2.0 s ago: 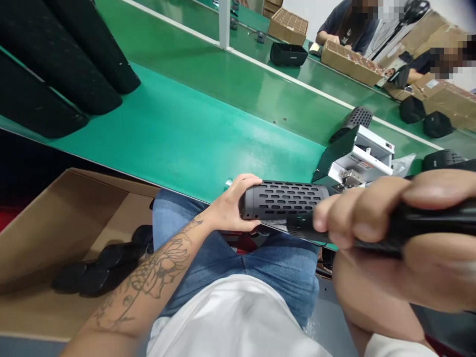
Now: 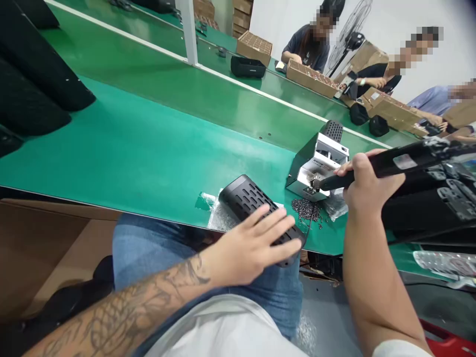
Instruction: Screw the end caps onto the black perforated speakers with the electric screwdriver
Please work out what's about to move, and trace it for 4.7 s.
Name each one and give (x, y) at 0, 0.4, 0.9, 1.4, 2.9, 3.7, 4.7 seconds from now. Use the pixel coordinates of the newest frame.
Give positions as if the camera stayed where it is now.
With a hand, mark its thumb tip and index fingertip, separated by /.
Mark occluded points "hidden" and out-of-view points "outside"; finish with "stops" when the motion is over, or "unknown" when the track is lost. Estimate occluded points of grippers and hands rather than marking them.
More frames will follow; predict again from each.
black electric screwdriver: (379, 166) (374, 179) (365, 207) (356, 207) hidden (336, 205) (334, 231)
black perforated speaker: (260, 213) (252, 203) (252, 203) (250, 203) (247, 210) (250, 207) (242, 215)
left hand: (265, 255)/(290, 245) (264, 221)/(263, 191) (265, 219)/(262, 194) (266, 220)/(262, 195) (250, 227)/(253, 188) (250, 224)/(252, 186) (231, 231)/(228, 185)

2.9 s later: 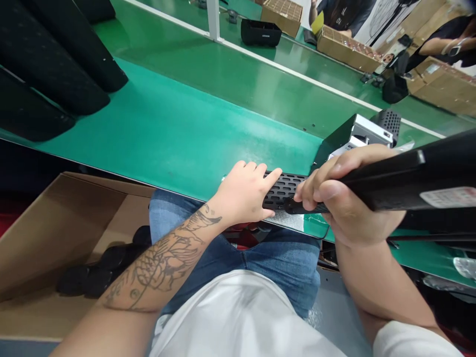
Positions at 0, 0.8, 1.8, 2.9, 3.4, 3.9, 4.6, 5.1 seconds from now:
black electric screwdriver: hidden (410, 186) (418, 213) (308, 172) (329, 173) (335, 174) (300, 178) (288, 182)
black perforated speaker: (277, 191) (279, 191) (280, 191) (263, 193) (285, 196) (248, 106) (274, 95) (289, 96)
left hand: (271, 211)/(276, 173) (271, 208)/(275, 170) (252, 213)/(252, 166) (257, 214)/(258, 175) (250, 223)/(252, 172) (247, 119)/(223, 98) (268, 118)/(254, 92) (201, 167)/(198, 159)

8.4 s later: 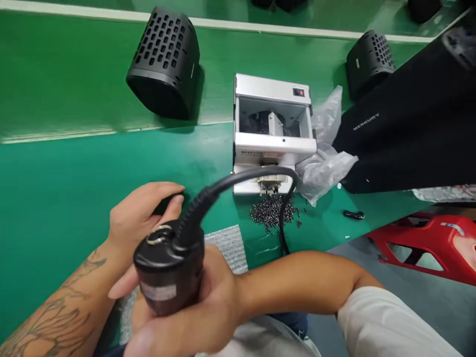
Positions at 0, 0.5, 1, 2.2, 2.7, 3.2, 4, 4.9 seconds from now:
black electric screwdriver: (170, 283) (150, 354) (157, 327) (170, 291) (169, 294) (173, 290) (189, 259) hidden
left hand: (179, 196)/(182, 190) (184, 215)/(185, 201) (91, 198)/(81, 198) (113, 203)/(107, 202) (114, 201)/(110, 201) (117, 201)/(108, 202) (137, 200)/(137, 201) outside
right hand: outside/(119, 304) outside outside/(101, 326) (143, 293)/(133, 279) (141, 294)/(130, 281) (142, 291)/(132, 278) (178, 253)/(165, 255) unknown

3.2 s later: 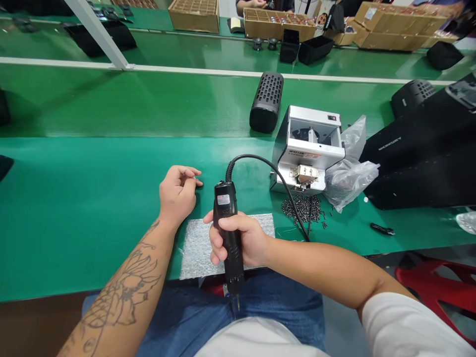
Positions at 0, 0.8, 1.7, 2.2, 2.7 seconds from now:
black electric screwdriver: (229, 236) (235, 226) hidden hidden (242, 208)
black perforated speaker: (3, 107) (3, 107) (3, 107) outside (67, 91)
left hand: (194, 178)/(189, 178) (201, 181)/(202, 182) (135, 148)/(127, 143) (41, 111)/outside (70, 110)/(12, 108)
right hand: (217, 225)/(204, 223) (229, 217)/(217, 221) unknown

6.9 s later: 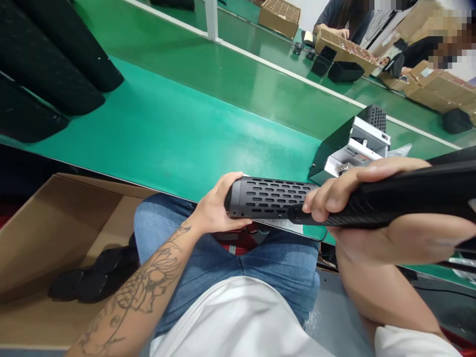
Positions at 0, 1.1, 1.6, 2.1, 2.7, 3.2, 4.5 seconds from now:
black electric screwdriver: (390, 198) (410, 163) (392, 171) (330, 198) (300, 183) (410, 182) (424, 216)
black perforated speaker: (272, 198) (273, 198) (274, 198) (263, 198) (255, 199) (270, 194) (273, 195)
left hand: (249, 222)/(243, 175) (250, 221)/(241, 176) (249, 221)/(240, 176) (253, 221)/(243, 175) (255, 220)/(245, 176) (260, 225)/(231, 191) (287, 214)/(289, 181)
right hand: (463, 224)/(368, 177) outside/(457, 134) unknown

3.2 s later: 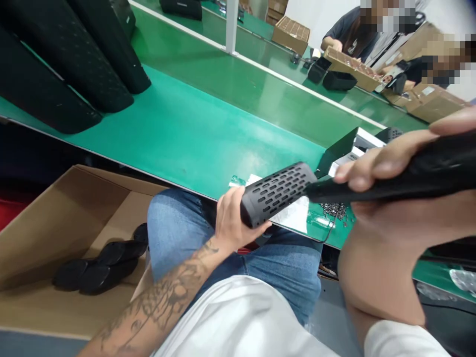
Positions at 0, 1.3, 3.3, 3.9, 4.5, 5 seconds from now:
black electric screwdriver: (405, 177) (419, 208) hidden (392, 190) (412, 188) (429, 167)
left hand: (268, 222)/(245, 187) (294, 214)/(297, 183) (275, 214)/(288, 179) (277, 213)/(289, 179) (277, 210)/(288, 179) (286, 215)/(292, 180)
right hand: (374, 155)/(379, 151) outside/(422, 190) unknown

